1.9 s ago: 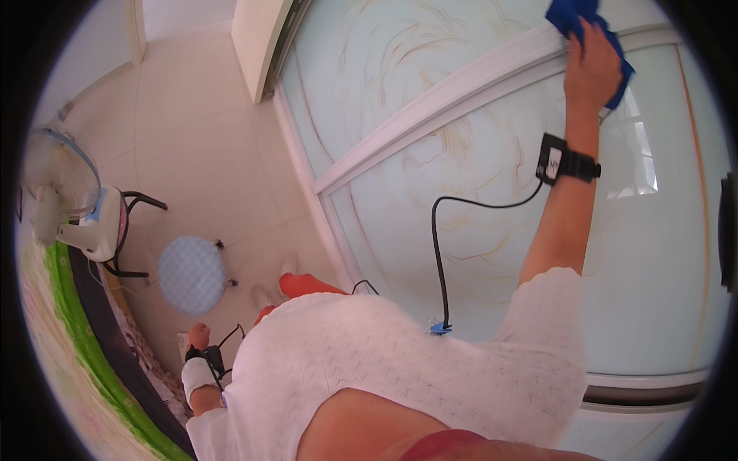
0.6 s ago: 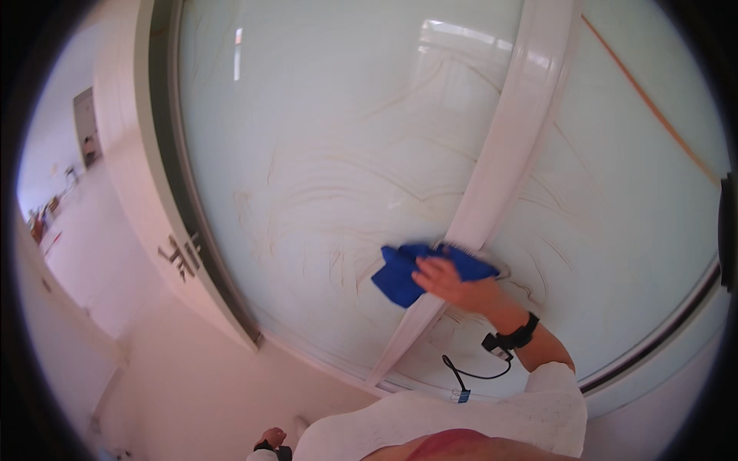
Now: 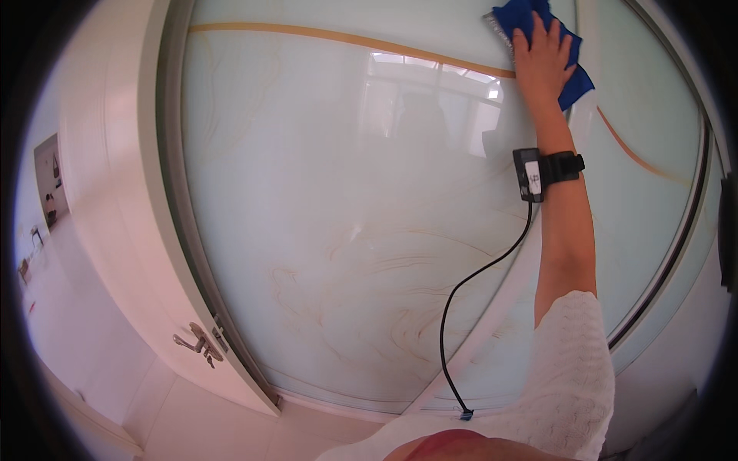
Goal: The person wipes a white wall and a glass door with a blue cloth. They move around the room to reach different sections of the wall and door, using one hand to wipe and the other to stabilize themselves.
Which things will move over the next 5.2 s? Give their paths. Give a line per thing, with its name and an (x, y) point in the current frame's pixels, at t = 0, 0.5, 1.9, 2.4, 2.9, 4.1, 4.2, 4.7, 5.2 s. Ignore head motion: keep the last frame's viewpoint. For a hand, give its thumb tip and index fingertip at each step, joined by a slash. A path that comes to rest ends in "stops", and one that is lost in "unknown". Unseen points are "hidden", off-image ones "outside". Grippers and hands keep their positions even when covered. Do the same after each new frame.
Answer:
blue cleaning cloth with grey backing: (540, 51) (538, 31) (359, 1) (576, 108) (253, 19) (586, 159) (560, 106) (218, 175) (443, 99)
left hand: (293, 460)/(289, 460) (237, 423)/(236, 422) (188, 281)/(165, 259) (186, 281)/(160, 259) (188, 281)/(160, 254) (177, 259)/(147, 228) (176, 250)/(145, 215) (179, 273)/(149, 240) (170, 270)/(140, 239)
right hand: (510, 32)/(529, 10) (515, 16)/outside (327, 5)/outside (544, 86)/(585, 84) (227, 32)/(233, 1) (554, 124)/(593, 138) (512, 75)/(562, 79) (210, 193)/(195, 172) (405, 142)/(414, 91)

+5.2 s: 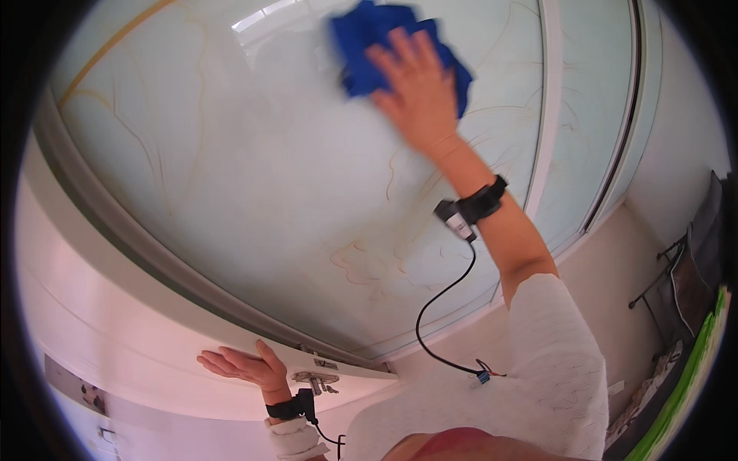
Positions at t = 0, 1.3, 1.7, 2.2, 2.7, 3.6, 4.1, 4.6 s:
blue cleaning cloth with grey backing: (398, 55) (304, 293) (480, 125) (496, 199) (296, 308) (531, 192) (305, 296) (373, 282)
left hand: (256, 341)/(218, 346) (266, 340)/(225, 348) (259, 344)/(220, 351) (264, 344)/(223, 353) (273, 343)/(231, 348) (263, 346)/(222, 356) (275, 344)/(234, 353) (273, 347)/(231, 357)
right hand: (379, 100)/(375, 59) (314, 274)/(290, 274) (444, 149)/(459, 117) (479, 187)/(504, 188) (304, 309)/(285, 303) (511, 184)/(534, 185) (319, 307)/(298, 297) (380, 280)/(364, 276)

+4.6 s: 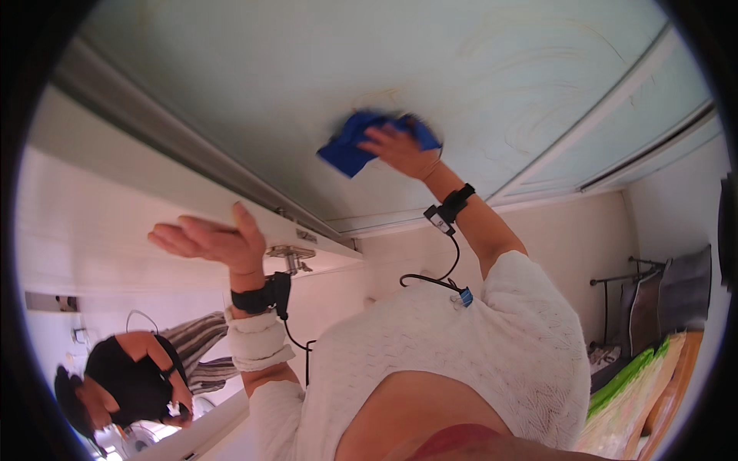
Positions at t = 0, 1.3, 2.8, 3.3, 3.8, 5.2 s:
blue cleaning cloth with grey backing: (375, 141) (313, 189) (323, 197) (439, 192) (471, 180) (473, 209)
right hand: (383, 141)/(367, 130) (322, 156)/(299, 164) (322, 206)/(313, 198) (440, 180)/(430, 174) (465, 187)/(458, 185) (478, 216)/(470, 215)

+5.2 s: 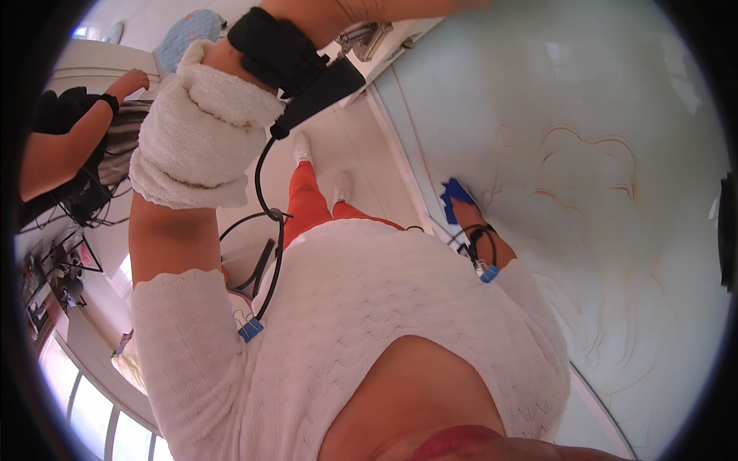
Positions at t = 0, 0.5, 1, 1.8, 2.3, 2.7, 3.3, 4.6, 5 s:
blue cleaning cloth with grey backing: (458, 199) (427, 83) (421, 111) (406, 89) (416, 86) (462, 68) hidden hidden outside
right hand: (453, 206)/(451, 197) (422, 73)/(418, 63) (420, 120)/(418, 115) (408, 99)/(407, 88) (418, 93)/(416, 84) (467, 78)/(470, 64) unknown

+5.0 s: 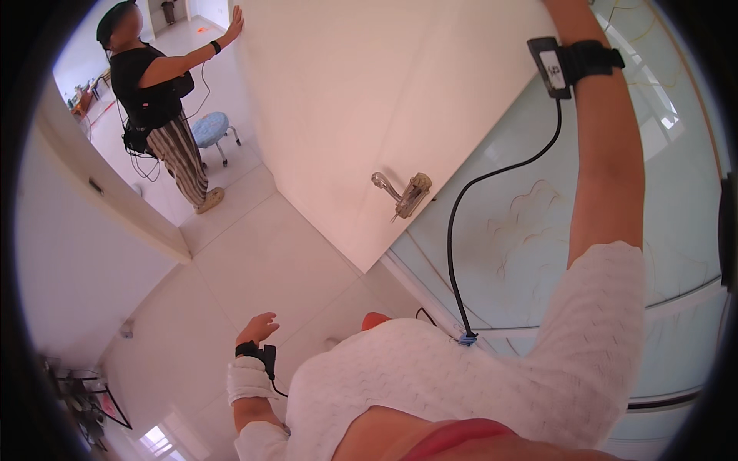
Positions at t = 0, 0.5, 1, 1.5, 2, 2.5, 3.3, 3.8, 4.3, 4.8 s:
blue cleaning cloth with grey backing: (555, 2) (423, 95) (423, 92) (427, 95) outside hidden (338, 140) outside outside (299, 64)
left hand: (277, 325)/(273, 314) (290, 243)/(292, 231) (410, 127)/(435, 103) (415, 145)/(433, 139) (466, 28)/outside unknown
right hand: outside (420, 118)/(401, 88) (410, 121)/(398, 98) (424, 127)/(418, 116) (495, 104)/(513, 77) (488, 99)/(521, 79) (484, 112)/(520, 95) (481, 104)/(518, 84) (487, 102)/(535, 86) (501, 109)/(552, 94)

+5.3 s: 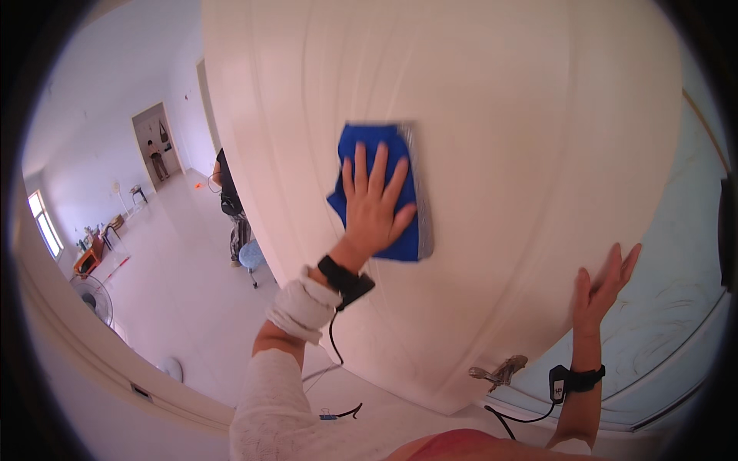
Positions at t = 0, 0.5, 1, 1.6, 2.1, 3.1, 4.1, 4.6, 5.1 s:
blue cleaning cloth with grey backing: (382, 190) (360, 189) (342, 188) (325, 149) (261, 104) (331, 285) (421, 350) (456, 299) (435, 355)
left hand: (411, 205)/(399, 165) outside (352, 177)/(323, 148) (338, 148)/(313, 120) (249, 73)/(244, 55) (321, 272)/(308, 265) (424, 350)/(443, 353) (458, 313)/(473, 312) (436, 353)/(453, 359)
right hand: (584, 268)/(618, 245) (586, 268)/(620, 244) (596, 264)/(628, 240) (595, 270)/(624, 247) (600, 272)/(631, 249) (602, 261)/(633, 237) unknown

